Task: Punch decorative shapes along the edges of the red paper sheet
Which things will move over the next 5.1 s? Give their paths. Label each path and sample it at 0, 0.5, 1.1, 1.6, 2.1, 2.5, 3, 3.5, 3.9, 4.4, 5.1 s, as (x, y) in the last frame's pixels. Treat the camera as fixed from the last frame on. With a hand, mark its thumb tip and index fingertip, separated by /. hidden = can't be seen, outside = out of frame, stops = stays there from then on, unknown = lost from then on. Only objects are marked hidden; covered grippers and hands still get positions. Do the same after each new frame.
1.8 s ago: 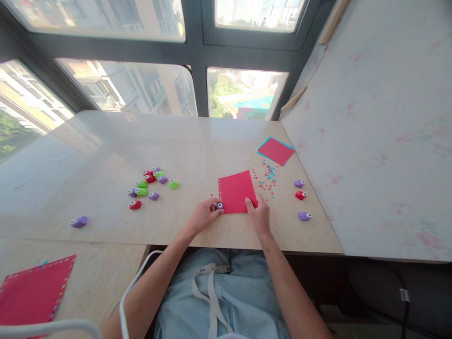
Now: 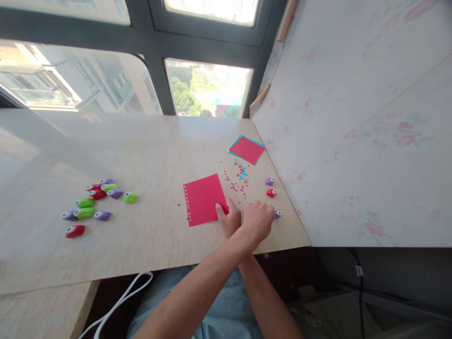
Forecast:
red paper sheet: (204, 200) (207, 200) (213, 197) (211, 200) (211, 201) (210, 199) (209, 200) (213, 196) (199, 204) (212, 203) (239, 190)
green craft punch: (130, 198) (130, 198) (130, 198) (130, 198) (130, 198) (136, 195) (141, 198) (143, 202) (151, 207) (151, 207) (154, 207)
left hand: (268, 217)/(269, 219) (266, 210)/(268, 208) (202, 225)/(207, 224) (141, 223)/(140, 217) (134, 206)/(124, 197) (137, 200)/(133, 193) (141, 201)/(137, 196) (146, 205)/(143, 199) (152, 212)/(149, 207) (153, 211)/(149, 207) (153, 212)/(153, 205)
right hand: (217, 204)/(220, 199) (219, 203)/(221, 203) (224, 202)/(226, 201) (221, 205)/(224, 203) (220, 205)/(224, 203) (220, 204)/(223, 205) (220, 205)/(222, 206) (222, 200)/(224, 201) (212, 205)/(214, 207) (227, 202)/(225, 198) (250, 196)/(255, 194)

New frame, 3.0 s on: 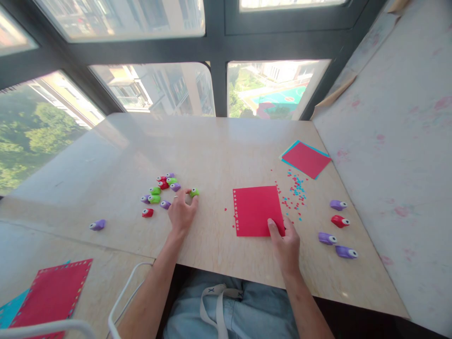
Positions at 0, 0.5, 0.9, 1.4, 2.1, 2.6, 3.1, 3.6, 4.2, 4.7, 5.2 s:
red paper sheet: (257, 211) (262, 207) (248, 212) (260, 214) (298, 209) (256, 206) (245, 203) (246, 201) (246, 201) stops
green craft punch: (194, 194) (196, 198) (202, 205) (203, 205) (205, 205) (220, 219) (220, 218) (221, 217) (224, 219) stops
left hand: (194, 196)/(191, 191) (198, 202)/(195, 196) (203, 211)/(201, 205) (205, 210)/(201, 205) (204, 210)/(204, 204) (213, 222)/(221, 214) (214, 222)/(222, 214) (218, 222)/(222, 215) (221, 226)/(224, 218) stops
right hand: (271, 220)/(271, 220) (274, 215)/(274, 216) (263, 219)/(263, 219) (280, 219)/(277, 213) (315, 221)/(319, 218) (271, 213)/(274, 207) (260, 211)/(261, 206) (262, 210)/(262, 206) (262, 209)/(263, 203) (260, 208)/(260, 202) (258, 208)/(259, 201)

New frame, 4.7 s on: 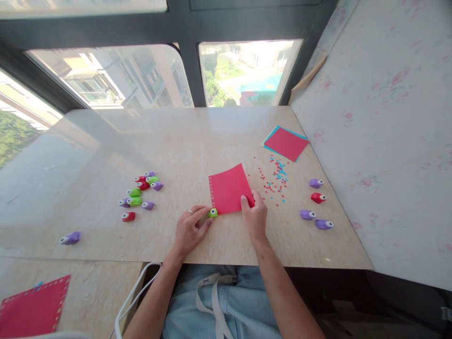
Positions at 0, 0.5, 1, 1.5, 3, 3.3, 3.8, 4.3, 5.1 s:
left hand: (211, 218)/(212, 210) (211, 217)/(213, 209) (212, 217)/(213, 209) (211, 217)/(213, 209) (218, 204)/(205, 217) (221, 205)/(204, 217) (222, 206)/(202, 214) (221, 208)/(203, 214) (219, 208)/(209, 216)

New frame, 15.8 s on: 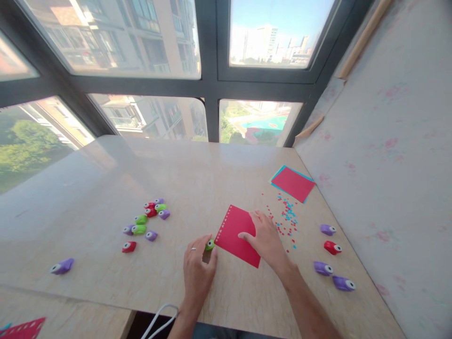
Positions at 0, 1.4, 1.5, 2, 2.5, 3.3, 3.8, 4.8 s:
red paper sheet: (240, 235) (244, 241) (245, 243) (245, 236) (245, 242) (247, 240) (239, 254) (288, 239)
green craft punch: (210, 246) (209, 244) (210, 243) (210, 242) (214, 233) (207, 226) (204, 224) (202, 227)
left hand: (212, 248)/(211, 237) (213, 246)/(211, 236) (214, 245)/(212, 236) (214, 243)/(213, 235) (213, 238)/(215, 229) (206, 230)/(204, 223) (206, 227)/(201, 222) (203, 229)/(200, 225)
right hand: (244, 230)/(247, 213) (247, 238)/(249, 223) (248, 237)/(250, 222) (256, 226)/(255, 226) (254, 231)/(252, 231) (256, 229)/(254, 230) (249, 238)/(247, 238) (302, 230)/(303, 229)

